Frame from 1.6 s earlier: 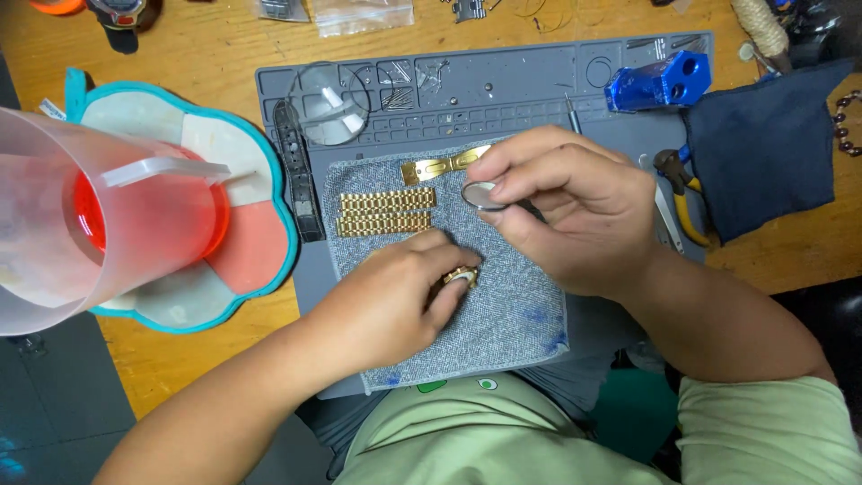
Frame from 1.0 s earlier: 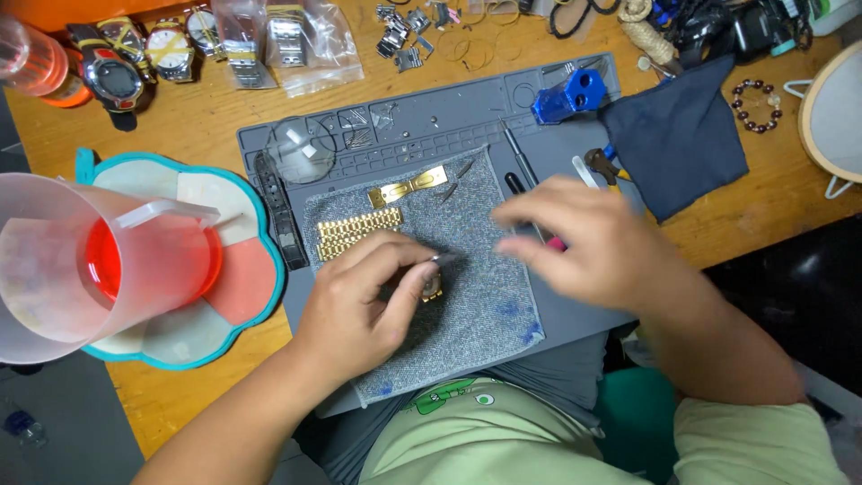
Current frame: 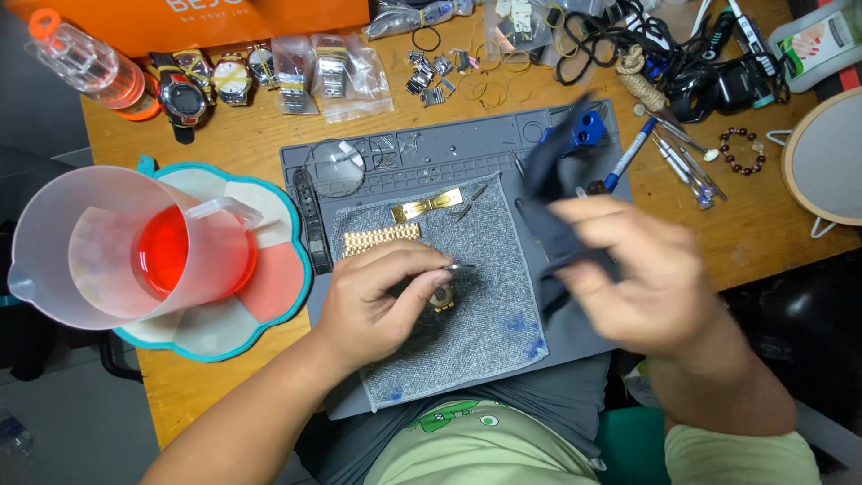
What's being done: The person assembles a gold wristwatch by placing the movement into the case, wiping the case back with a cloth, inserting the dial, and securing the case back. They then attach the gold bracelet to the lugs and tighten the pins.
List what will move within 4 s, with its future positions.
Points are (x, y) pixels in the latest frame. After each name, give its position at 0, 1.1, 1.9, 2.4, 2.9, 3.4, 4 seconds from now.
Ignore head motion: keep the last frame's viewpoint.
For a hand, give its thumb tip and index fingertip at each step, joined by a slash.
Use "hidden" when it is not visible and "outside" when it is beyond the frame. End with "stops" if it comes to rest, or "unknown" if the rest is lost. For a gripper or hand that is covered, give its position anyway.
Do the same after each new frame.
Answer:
dark navy cloth: (559, 216) (466, 253) (442, 244) (448, 272) (434, 265) (432, 263) (440, 265)
left hand: (439, 277)/(445, 264) (417, 258)/(418, 220) (427, 254)/(421, 209) (421, 238)/(430, 229) (412, 242)/(419, 218) (424, 249)/(423, 218) (426, 248)/(427, 238)
right hand: (569, 265)/(568, 226) (478, 207)/(469, 202) (454, 232)/(447, 227) (457, 213)/(451, 241) (443, 242)/(446, 254) (445, 232)/(441, 232) (440, 247)/(437, 232)

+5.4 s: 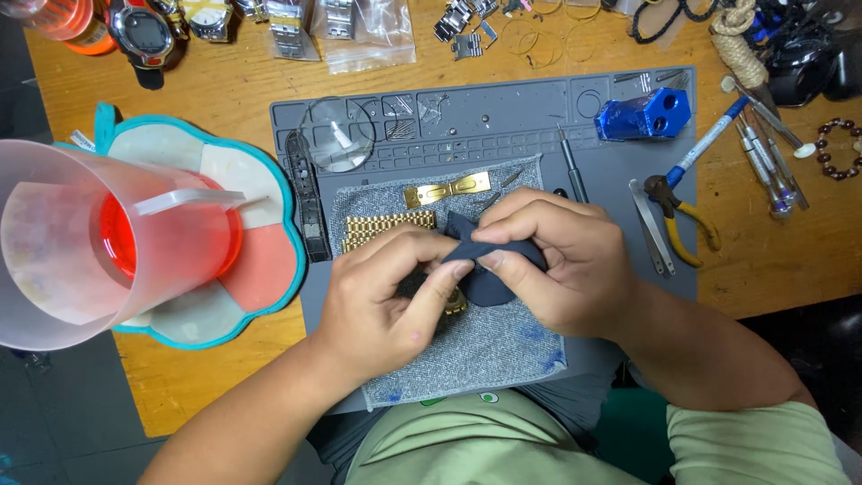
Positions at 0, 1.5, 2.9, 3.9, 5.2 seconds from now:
round silver watch case back: hidden hidden (439, 260) (461, 256) (477, 256)
gold watch case: (455, 302) (455, 302) (455, 302) (455, 302) (454, 231)
dark navy cloth: (488, 261) (479, 259) (722, 175) stops
left hand: (458, 267)/(454, 260) (455, 266)/(457, 264) (440, 274)/(425, 226) (445, 266)/(442, 244) (451, 256)/(453, 220)
right hand: (487, 263)/(484, 246) (483, 260)/(476, 243) (691, 474)/(658, 448) (484, 260)/(486, 252) (502, 261)/(503, 250)

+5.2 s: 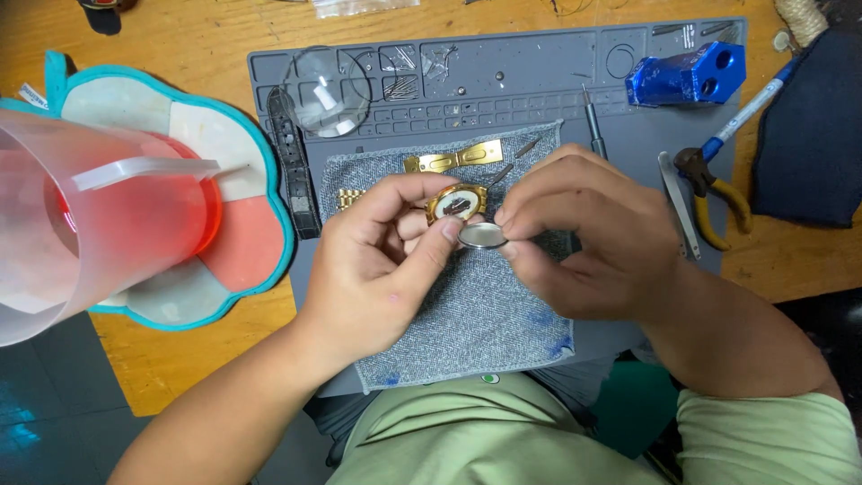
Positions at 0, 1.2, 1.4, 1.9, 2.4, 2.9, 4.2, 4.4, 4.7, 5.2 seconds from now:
gold watch case: (457, 205) (468, 211) (472, 218) (475, 225) (475, 225) (473, 228) (480, 248) (485, 234) (487, 239) (474, 237)
left hand: (452, 233)/(456, 192) (456, 249)/(461, 187) (458, 249)/(465, 199) (465, 248)/(468, 207) (464, 245)/(469, 209) (460, 246)/(467, 210) (460, 251)/(475, 221) (462, 242)/(477, 207) (466, 247)/(477, 213) (461, 243)/(467, 222)
right hand: (511, 242)/(514, 232) (498, 232)/(506, 215) (497, 234)/(507, 218) (497, 235)/(510, 226) (497, 232)/(511, 227) (499, 233)/(497, 209) (502, 240)/(504, 232) (505, 231)/(507, 228) (508, 237)/(512, 235) (495, 244)/(502, 229)

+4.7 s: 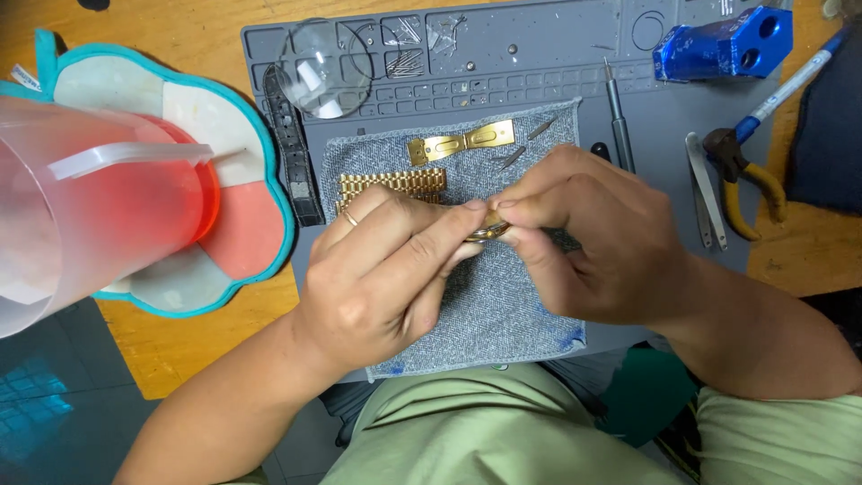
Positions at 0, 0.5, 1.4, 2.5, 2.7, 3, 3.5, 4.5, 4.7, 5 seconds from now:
gold watch case: (488, 230) (474, 228) (487, 236) (474, 221) (478, 221) (478, 236) (481, 246) (473, 225) (466, 214) (477, 215)
left hand: (465, 239)/(476, 202) (459, 235)/(466, 213) (464, 239)/(480, 214) (454, 232)/(466, 213) (457, 237)/(473, 209) (464, 247)/(475, 216) (464, 258)/(475, 223) (456, 244)/(469, 214) (453, 238)/(464, 207) (459, 245)/(466, 208)
right hand: (512, 227)/(516, 226) (497, 235)/(505, 220) (507, 229)/(515, 232) (487, 232)/(500, 208) (489, 227)/(507, 207) (487, 243)/(505, 221) (488, 251)/(511, 226) (480, 247)/(499, 201) (482, 234)/(488, 210) (493, 232)/(497, 217)

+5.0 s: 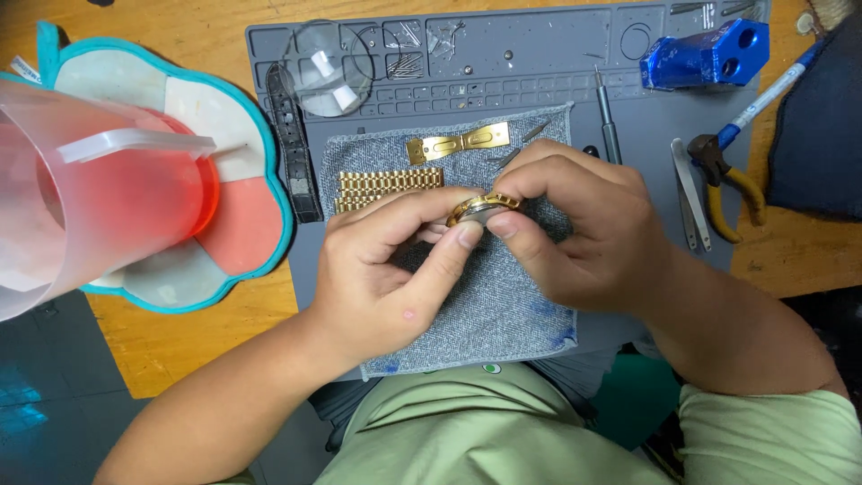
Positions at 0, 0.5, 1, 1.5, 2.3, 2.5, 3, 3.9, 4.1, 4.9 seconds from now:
round silver watch case back: (485, 216) (478, 217) (477, 218) (477, 219) hidden hidden hidden hidden (472, 228) (465, 244)
gold watch case: (483, 206) (477, 208) (481, 228) (478, 210) (484, 241) (483, 241) (485, 227) (480, 217) (471, 221) (472, 238)
left hand: (466, 234)/(473, 199) (465, 225)/(472, 204) (467, 235)/(472, 211) (466, 230)/(478, 200) (465, 243)/(473, 224) (464, 247)/(473, 229) (464, 237)/(472, 221) (468, 231)/(475, 222) (476, 236)/(477, 229) (464, 250)/(485, 234)
right hand: (498, 223)/(502, 208) (495, 228)/(497, 213) (493, 241)/(495, 225) (496, 232)/(495, 216) (506, 240)/(497, 222) (506, 232)/(494, 223) (506, 222)/(495, 207) (497, 222)/(503, 212) (501, 225)/(492, 215) (549, 243)/(530, 190)

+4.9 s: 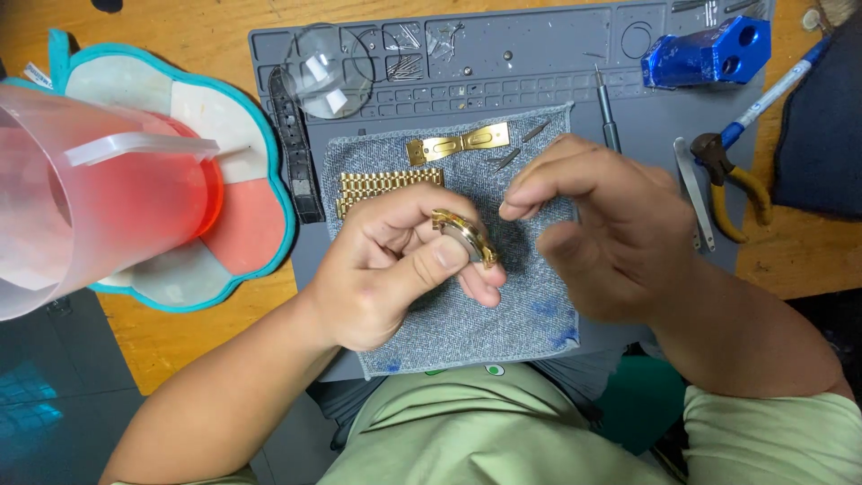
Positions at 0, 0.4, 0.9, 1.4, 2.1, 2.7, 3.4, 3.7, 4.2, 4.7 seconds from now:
round silver watch case back: (458, 242) (468, 243) hidden hidden (469, 229) (464, 230) (459, 232) (471, 232) hidden hidden
gold watch case: (465, 237) (471, 239) (484, 239) (482, 245) (469, 223) (473, 238) (470, 228) (475, 225) (484, 243) (487, 236)
left hand: (457, 249)/(478, 233) (469, 249)/(480, 232) (458, 243)/(482, 217) (468, 244)/(482, 220) (468, 235)/(475, 219) (469, 242)/(473, 227) (451, 236)/(468, 244) (475, 245)/(492, 240) (478, 250)/(491, 229) (472, 245)/(489, 218)
right hand: (538, 241)/(521, 190) (491, 260)/(492, 234) (508, 234)/(500, 224) (509, 223)/(506, 234) (495, 235)/(487, 208) (500, 238)/(488, 222) (533, 236)/(500, 224) (502, 256)/(495, 221) (513, 243)/(501, 230) (518, 233)/(505, 225)

